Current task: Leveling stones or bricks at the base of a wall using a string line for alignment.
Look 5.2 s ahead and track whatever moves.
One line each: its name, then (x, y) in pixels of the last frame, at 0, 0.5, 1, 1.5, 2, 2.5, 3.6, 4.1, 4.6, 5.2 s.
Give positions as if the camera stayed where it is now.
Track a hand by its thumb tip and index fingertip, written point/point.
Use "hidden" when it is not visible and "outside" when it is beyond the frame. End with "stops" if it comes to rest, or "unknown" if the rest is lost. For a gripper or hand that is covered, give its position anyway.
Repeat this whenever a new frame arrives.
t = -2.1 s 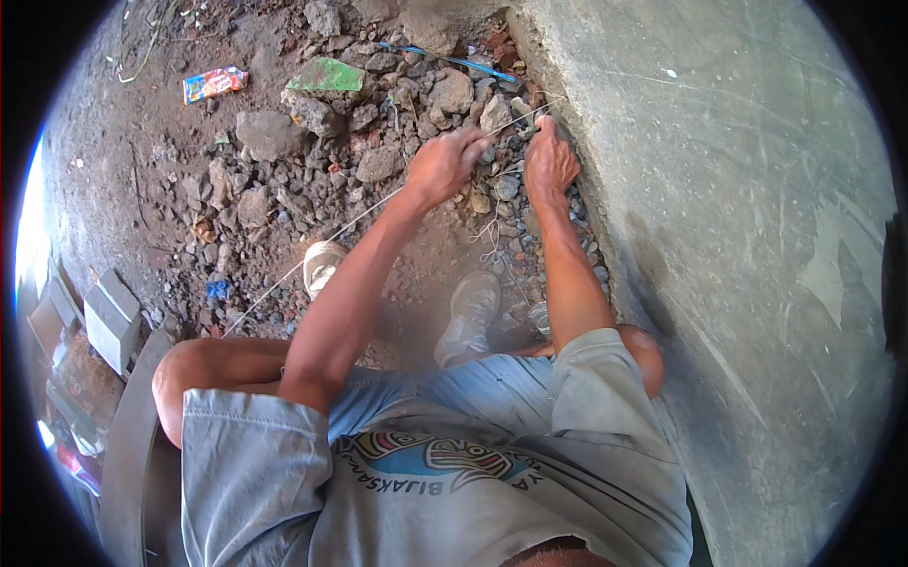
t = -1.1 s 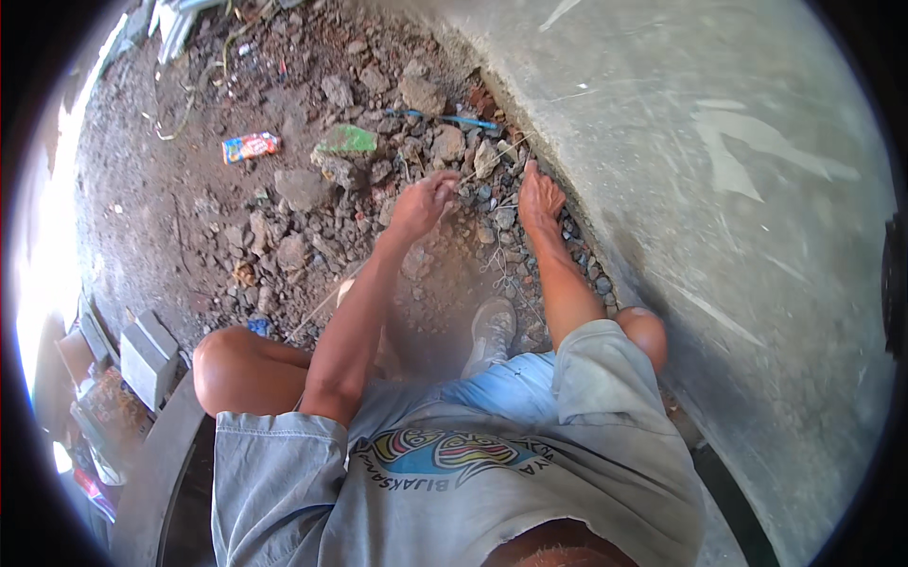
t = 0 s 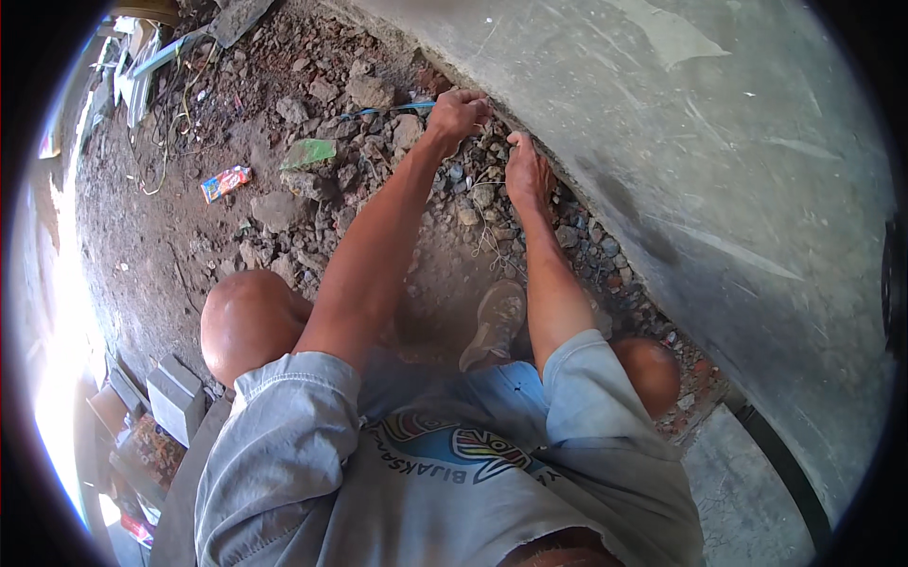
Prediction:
white string line: (490, 170) (491, 180) (489, 179) (475, 118) (479, 112) (480, 139) (409, 195) (385, 228) (404, 204) (411, 190)
left hand: (491, 100)/(492, 99) (484, 96)/(480, 94) (480, 95)/(488, 100) (490, 99)/(491, 105) (485, 96)/(480, 93) (485, 98)/(481, 97) (485, 153)/(484, 146) (486, 103)/(484, 99) (490, 102)/(489, 98) (494, 99)/(487, 99)
right hand: (519, 148)/(517, 138) (520, 142)/(510, 134) (515, 140)/(511, 128) (496, 141)/(494, 131) (489, 129)/(481, 120) (490, 142)/(482, 135) (514, 107)/(506, 101) (512, 111)/(506, 109) stops

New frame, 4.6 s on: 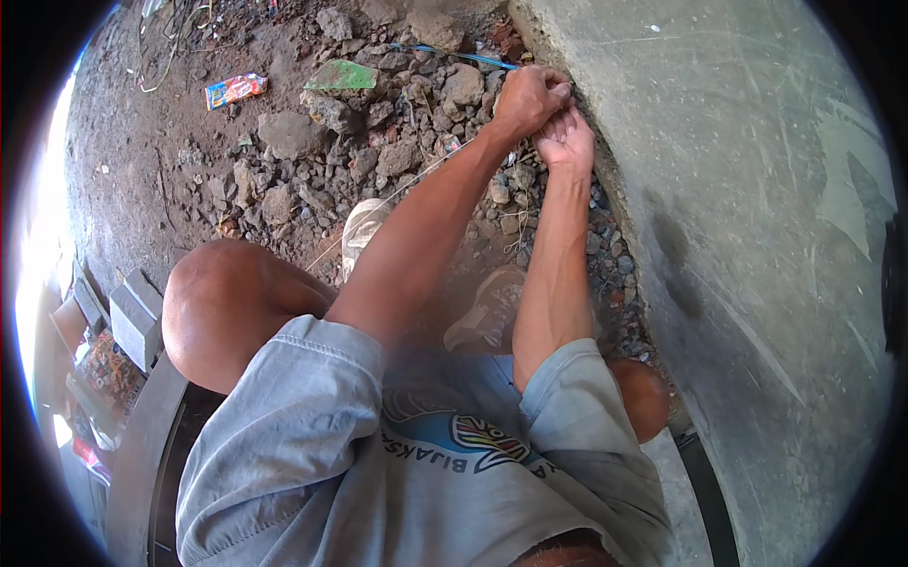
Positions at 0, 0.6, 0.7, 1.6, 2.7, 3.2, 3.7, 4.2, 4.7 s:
white string line: (437, 163) (450, 151) (446, 152) (436, 158) (571, 124) (542, 101) (552, 107) (525, 138) (411, 258)
left hand: (566, 88)/(564, 83) (570, 87)/(562, 82) (567, 85)/(558, 82) (570, 86)/(562, 85) (560, 101)/(554, 97) (540, 101)/(540, 104) (556, 90)/(554, 93) (507, 104)/(500, 106) (222, 237)/(226, 239)
right hand: (574, 103)/(573, 103) (581, 104)/(581, 101) (579, 102)/(576, 98) (567, 92)/(570, 88) (564, 154)/(562, 145) (539, 144)/(537, 137) (549, 136)/(550, 133) (575, 150)/(572, 137) (568, 260)/(572, 237)

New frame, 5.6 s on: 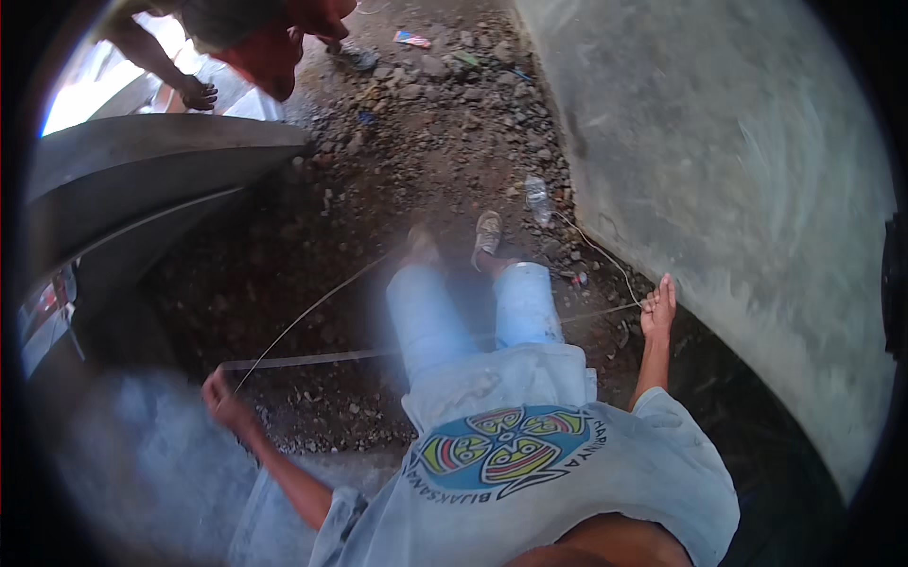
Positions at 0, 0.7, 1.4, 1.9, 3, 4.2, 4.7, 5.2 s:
white string line: (362, 354) (357, 443) (348, 458) (266, 501) (228, 462) hidden hidden hidden
left hand: (222, 369)/(224, 370) (328, 466)/(332, 464) (316, 472)/(315, 469) (281, 513)/(280, 500) (230, 488)/(227, 479) (397, 442)/(400, 438) (225, 450)/(228, 448) (146, 373)/(148, 365)
right hand: (668, 280)/(666, 273) (555, 395)/(560, 384) (400, 446)/(401, 444) (364, 471)/(331, 462) (242, 438)/(241, 417) (204, 316)/(207, 310) (200, 319)/(204, 313) (137, 371)/(139, 370)

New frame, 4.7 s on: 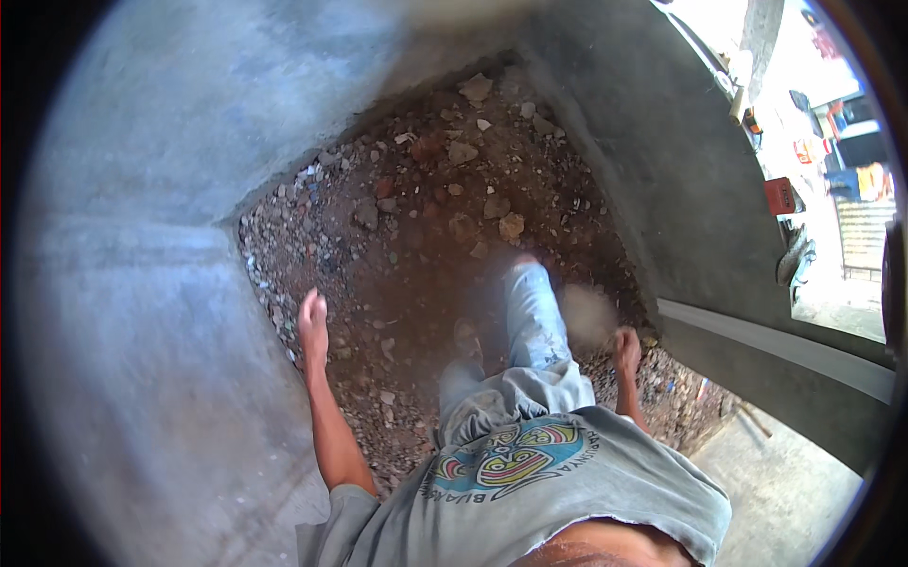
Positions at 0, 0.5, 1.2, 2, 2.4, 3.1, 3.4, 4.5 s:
white string line: hidden hidden hidden hidden (508, 94) (527, 102) (523, 93) (522, 93)
left hand: (328, 300)/(321, 291) (478, 102)/(487, 108) (450, 78)/(448, 84) (493, 124)/(489, 125) (497, 120)/(495, 123) (519, 99)/(520, 103) (512, 90)/(514, 94) (505, 74)/(504, 77)
right hand: (620, 331)/(622, 332) (497, 86)/(491, 89) (527, 86)/(530, 87) (513, 98)/(519, 105) (499, 93)/(506, 97) (552, 120)/(548, 120) (550, 99)/(546, 97) (529, 125)/(531, 122)

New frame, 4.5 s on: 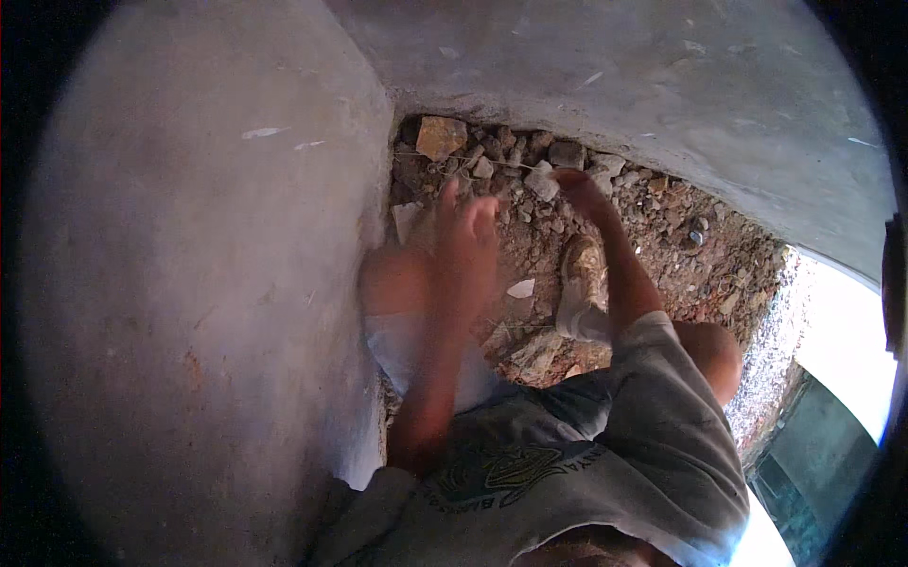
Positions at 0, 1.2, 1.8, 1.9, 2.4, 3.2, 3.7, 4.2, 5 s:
white string line: (508, 164) (722, 341) hidden hidden hidden hidden hidden hidden (575, 246)
trowel with wooden handle: hidden hidden hidden hidden hidden (752, 296) (487, 172) (435, 172) (481, 226)
left hand: (481, 208)/(475, 201) (481, 54)/(466, 45) (561, 9)/(548, 4) (569, 3)/outside outside (472, 199)/(466, 195) (498, 192)/(486, 189) (516, 225)/(505, 212) (578, 279)/(568, 266)
right hand: (555, 186)/(548, 174) (754, 351)/(753, 350) unknown

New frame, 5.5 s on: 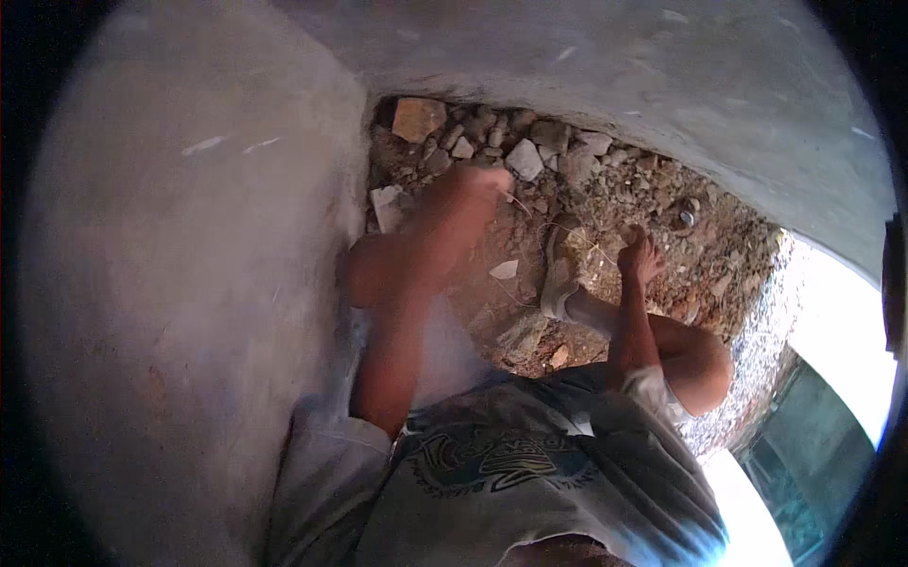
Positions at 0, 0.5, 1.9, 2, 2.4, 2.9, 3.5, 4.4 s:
white string line: (519, 203) (434, 225) (399, 155) (398, 156) (374, 160) (383, 174) (387, 154) (407, 147)
trowel with wooden handle: (621, 234) (602, 195) stops
left hand: (498, 189)/(498, 185) (407, 221)/(413, 220) (393, 154)/(384, 139) (391, 157)/(379, 138) (378, 185)/(366, 167) (368, 169)/(377, 167) (379, 162)/(390, 161) (387, 179)/(386, 173)
right hand: (626, 248)/(635, 225) (397, 158)/(391, 142) (401, 151)/(409, 135) (409, 150)/(417, 139) (394, 160)/(386, 137) (380, 164)/(384, 147) (396, 149)/(397, 147) (398, 142)/(400, 144)

